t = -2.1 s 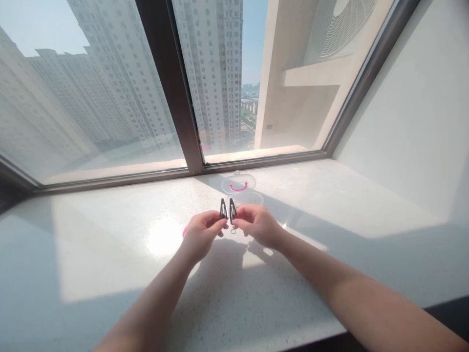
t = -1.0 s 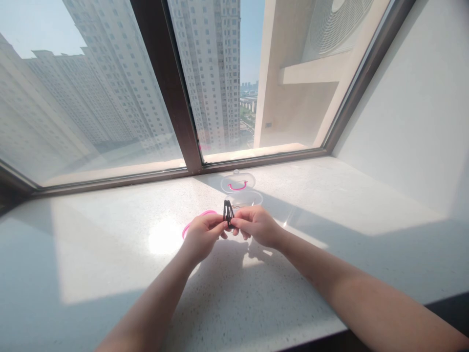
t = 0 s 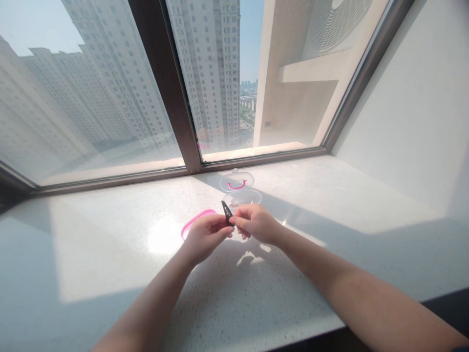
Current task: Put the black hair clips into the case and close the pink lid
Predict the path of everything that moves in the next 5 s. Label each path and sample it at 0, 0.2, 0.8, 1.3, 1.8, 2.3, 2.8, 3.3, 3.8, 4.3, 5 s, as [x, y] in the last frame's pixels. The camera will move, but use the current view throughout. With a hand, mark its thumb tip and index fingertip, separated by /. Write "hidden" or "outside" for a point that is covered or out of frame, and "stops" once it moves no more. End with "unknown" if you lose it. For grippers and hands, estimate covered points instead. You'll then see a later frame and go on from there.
black snap hair clip: [226, 211] [226, 211] [228, 212] [234, 221] [241, 195] [243, 203] hidden hidden hidden hidden hidden
black snap hair clip: [227, 211] [227, 212] [229, 212] [235, 221] [242, 195] [243, 203] hidden hidden hidden hidden hidden
pink oval lid: [197, 221] [197, 221] [197, 221] [197, 221] [197, 221] [197, 221] [197, 221] [197, 221] [197, 221] [194, 205] [218, 206]
clear plastic case with pink handle: [242, 198] [242, 198] [242, 198] [242, 198] [242, 198] [242, 198] [242, 198] [242, 198] [242, 198] [238, 204] [230, 210]
left hand: [233, 230]/[236, 227] [233, 228]/[235, 228] [231, 225]/[234, 229] [227, 232]/[233, 232] [221, 218]/[222, 219] [220, 218]/[222, 221] [218, 218]/[221, 222] [197, 215]/[193, 213] [200, 226]/[194, 214] [202, 208]/[196, 202] [222, 212]/[218, 199]
right hand: [230, 221]/[236, 228] [230, 221]/[237, 230] [234, 214]/[234, 214] [238, 210]/[241, 214] [252, 191]/[253, 196] [248, 199]/[248, 203] [255, 199]/[254, 202] [242, 211]/[240, 218] [240, 213]/[239, 219] [242, 209]/[238, 207] [234, 219]/[230, 217]

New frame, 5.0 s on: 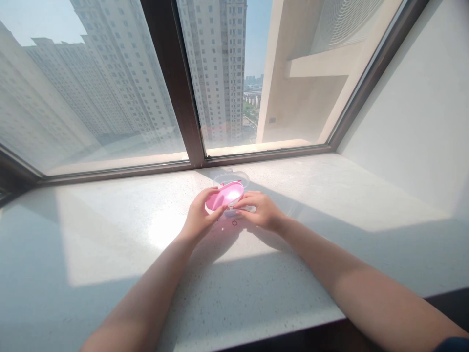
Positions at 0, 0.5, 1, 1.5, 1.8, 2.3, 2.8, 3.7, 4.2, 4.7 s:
pink oval lid: [224, 197] [232, 197] [236, 197] [236, 199] stops
right hand: [237, 212]/[234, 210] [244, 209]/[241, 179] [247, 204]/[242, 191] [247, 207]/[241, 196] [248, 202]/[243, 196] [248, 205]/[242, 192] [248, 204]/[242, 192] [249, 199]/[244, 189] [251, 197]/[246, 193] [246, 203]/[243, 190]

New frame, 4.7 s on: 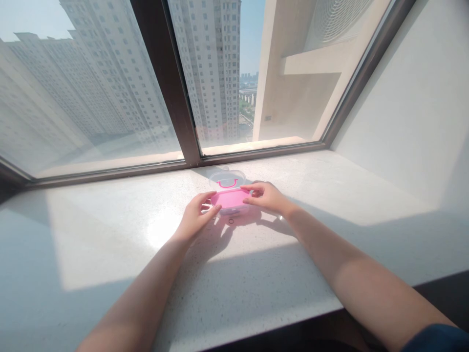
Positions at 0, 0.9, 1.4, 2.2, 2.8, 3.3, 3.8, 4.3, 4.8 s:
small ring: [231, 221] [231, 221] [231, 221] [231, 225] [230, 229] [231, 233] [228, 232] hidden hidden
small ring: hidden hidden [213, 217] [214, 218] [207, 211] [207, 207] [209, 200] [215, 203] [215, 205]
left hand: [220, 205]/[218, 194] [220, 205]/[218, 194] [206, 196]/[209, 198] [213, 217]/[212, 219] [206, 211]/[205, 213] [206, 207]/[204, 211] [209, 198]/[206, 199] [219, 204]/[213, 206] [218, 207]/[212, 207]
right hand: [243, 201]/[240, 188] [243, 202]/[239, 186] [246, 195]/[244, 194] [235, 227]/[238, 233] [235, 230]/[238, 231] [235, 232]/[234, 236] [232, 232]/[230, 235] [233, 222]/[228, 223] [236, 229]/[235, 233]

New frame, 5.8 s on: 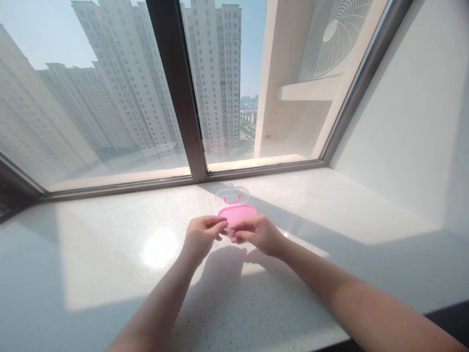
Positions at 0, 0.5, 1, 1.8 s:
small ring: [231, 236] [237, 226] [237, 221] [239, 218]
right hand: [234, 234]/[230, 231] [235, 223]/[238, 230] [237, 221]/[237, 233] [239, 220]/[243, 232]

